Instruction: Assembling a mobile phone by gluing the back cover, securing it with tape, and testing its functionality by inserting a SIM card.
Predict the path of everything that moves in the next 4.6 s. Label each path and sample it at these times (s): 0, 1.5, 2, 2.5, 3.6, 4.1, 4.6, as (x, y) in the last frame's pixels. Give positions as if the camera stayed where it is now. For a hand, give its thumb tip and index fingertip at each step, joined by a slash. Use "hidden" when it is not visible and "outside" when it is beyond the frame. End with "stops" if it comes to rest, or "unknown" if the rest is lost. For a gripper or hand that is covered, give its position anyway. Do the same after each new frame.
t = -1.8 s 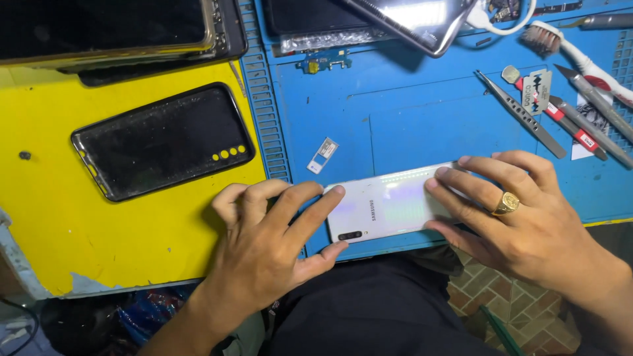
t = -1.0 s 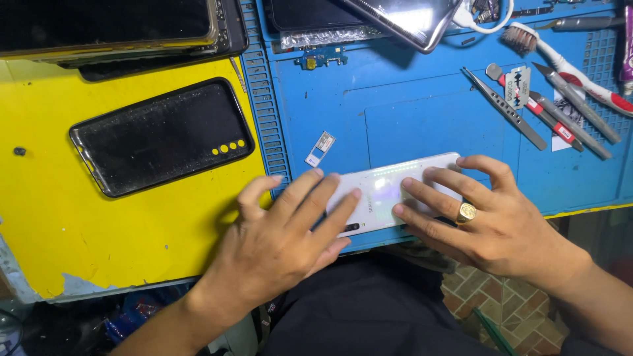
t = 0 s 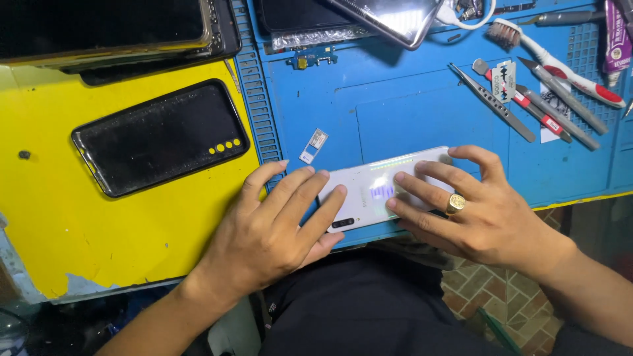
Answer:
white Samsung smartphone: (386, 190) (294, 160) (315, 188) (309, 198) (347, 233) (354, 245) (362, 249)
gray tape dispenser: hidden outside outside outside (442, 151) stops
left hand: (347, 226)/(340, 192) (290, 158)/(295, 156) (324, 182)/(328, 178) (327, 193)/(330, 195) (365, 238)/(365, 226) (379, 254)/(369, 236) (387, 263)/(374, 237)
right hand: (399, 215)/(388, 201) outside unknown

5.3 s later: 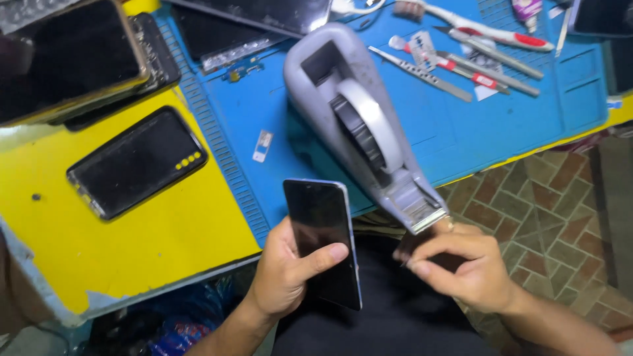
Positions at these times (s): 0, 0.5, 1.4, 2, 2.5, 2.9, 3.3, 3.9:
white Samsung smartphone: (322, 243) (318, 266) (315, 279) (314, 290) (322, 270) (321, 242) (323, 244) (321, 248)
left hand: (343, 249)/(336, 227) (332, 274)/(332, 245) (327, 290)/(334, 255) (308, 284)/(326, 281) (322, 295)/(339, 274) (327, 267)/(334, 239) (330, 270)/(339, 264) (338, 280)/(335, 244)
right hand: (413, 262)/(414, 263) (355, 286)/(358, 287) (348, 289)/(343, 291) (318, 271)/(332, 269) (378, 298)/(400, 293) (433, 230)/(419, 193) (428, 218)/(432, 209) (447, 237)/(448, 235)

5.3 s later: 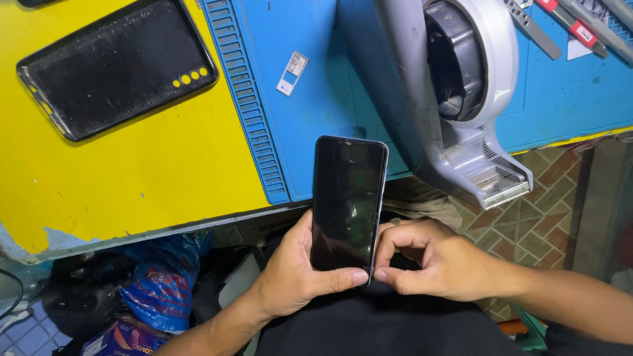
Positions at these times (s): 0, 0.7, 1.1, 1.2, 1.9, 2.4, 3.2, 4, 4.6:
white Samsung smartphone: (348, 210) (340, 217) (322, 220) (326, 224) (355, 248) (378, 256) (384, 253) (385, 260) (383, 262)
left hand: (363, 274)/(355, 215) (347, 266)/(354, 226) (317, 268)/(333, 237) (313, 278)/(332, 243) (343, 212)/(332, 189) (383, 215)/(362, 200) (399, 223)/(378, 208) (412, 238)/(389, 226) (413, 250)/(387, 230)
right hand: (376, 276)/(385, 278) (362, 283)/(361, 279) (328, 257)/(354, 243) (346, 235)/(349, 230) (459, 279)/(466, 262) (508, 197)/(509, 182) (508, 218)/(508, 213) (438, 256)/(441, 258) (434, 256)/(434, 259)

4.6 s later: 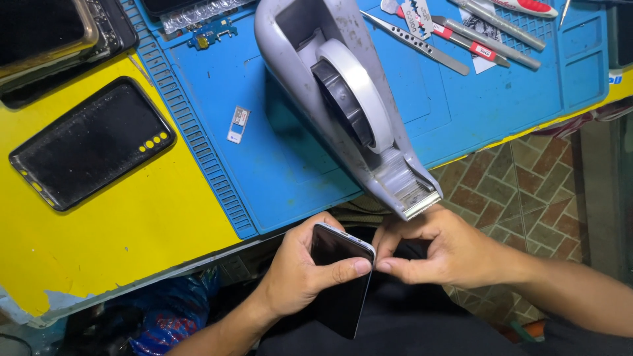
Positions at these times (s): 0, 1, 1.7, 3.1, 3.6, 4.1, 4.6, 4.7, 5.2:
white Samsung smartphone: (342, 280) (343, 281) (336, 252) (335, 265) (330, 264) (341, 281) (333, 264) (331, 257) (332, 244)
left hand: (367, 265)/(344, 249) (345, 276)/(350, 247) (340, 235)/(336, 207) (350, 265)/(343, 222) (350, 269)/(340, 222) (349, 278)/(357, 237) (343, 286)/(343, 218) (338, 278)/(339, 226) (335, 267)/(338, 234)
right hand: (378, 268)/(382, 271) (435, 227)/(428, 167) (423, 206)/(431, 198) (371, 275)/(375, 277) (368, 274)/(374, 271) (356, 273)/(364, 267) (422, 246)/(444, 234) (440, 225)/(448, 183) (420, 199)/(427, 188)

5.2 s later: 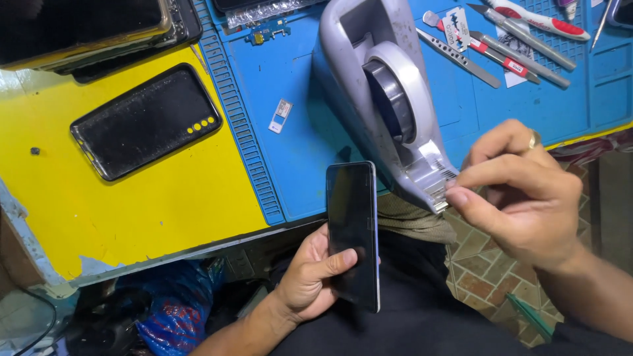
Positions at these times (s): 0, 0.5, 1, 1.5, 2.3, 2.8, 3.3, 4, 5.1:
white Samsung smartphone: (353, 235) (354, 236) (356, 234) (354, 231) (350, 232) (333, 234) (349, 239) (363, 260) (346, 266)
left hand: (356, 256)/(359, 227) (364, 259)/(360, 251) (373, 270)/(370, 222) (368, 268)/(363, 227) (356, 248)/(358, 224) (322, 238)/(336, 241) (335, 258)/(334, 240) (334, 281)/(329, 254) (321, 257)/(335, 241)
right hand: (446, 193)/(454, 184) (464, 225)/(467, 220) (458, 204)/(455, 194) (387, 277)/(390, 281) (377, 274)/(375, 276) (333, 259)/(370, 251) (363, 253)/(360, 233) (394, 270)/(413, 250) (415, 271)/(414, 242)

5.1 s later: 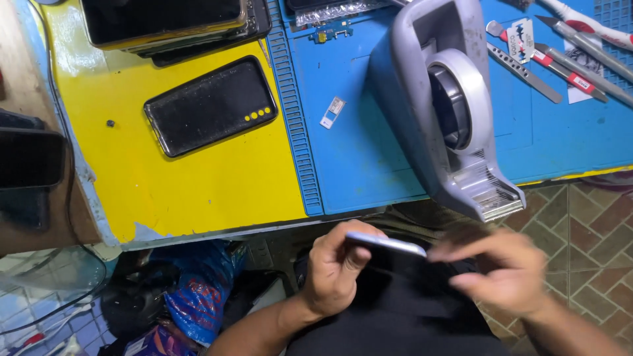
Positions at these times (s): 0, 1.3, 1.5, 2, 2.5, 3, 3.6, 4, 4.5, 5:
white Samsung smartphone: (388, 263) (416, 261) (420, 261) (423, 265) (404, 277) (398, 281) (395, 286) (374, 272) (371, 269) (388, 267)
left hand: (365, 251)/(377, 238) (413, 253)/(411, 246) (419, 255)/(416, 248) (428, 255)/(426, 251) (414, 275)/(396, 272) (418, 280)/(387, 279) (409, 278)/(403, 278) (385, 242)/(384, 272) (383, 229)/(385, 267) (372, 226)/(399, 228)
right hand: (453, 279)/(454, 250) (508, 227)/(514, 224) (515, 233)/(520, 233) (508, 215)/(501, 216) (437, 274)/(439, 277) (426, 280)/(430, 280) (419, 275)/(411, 272) (396, 261)/(400, 230) (411, 237)/(404, 225) (507, 235)/(497, 177)

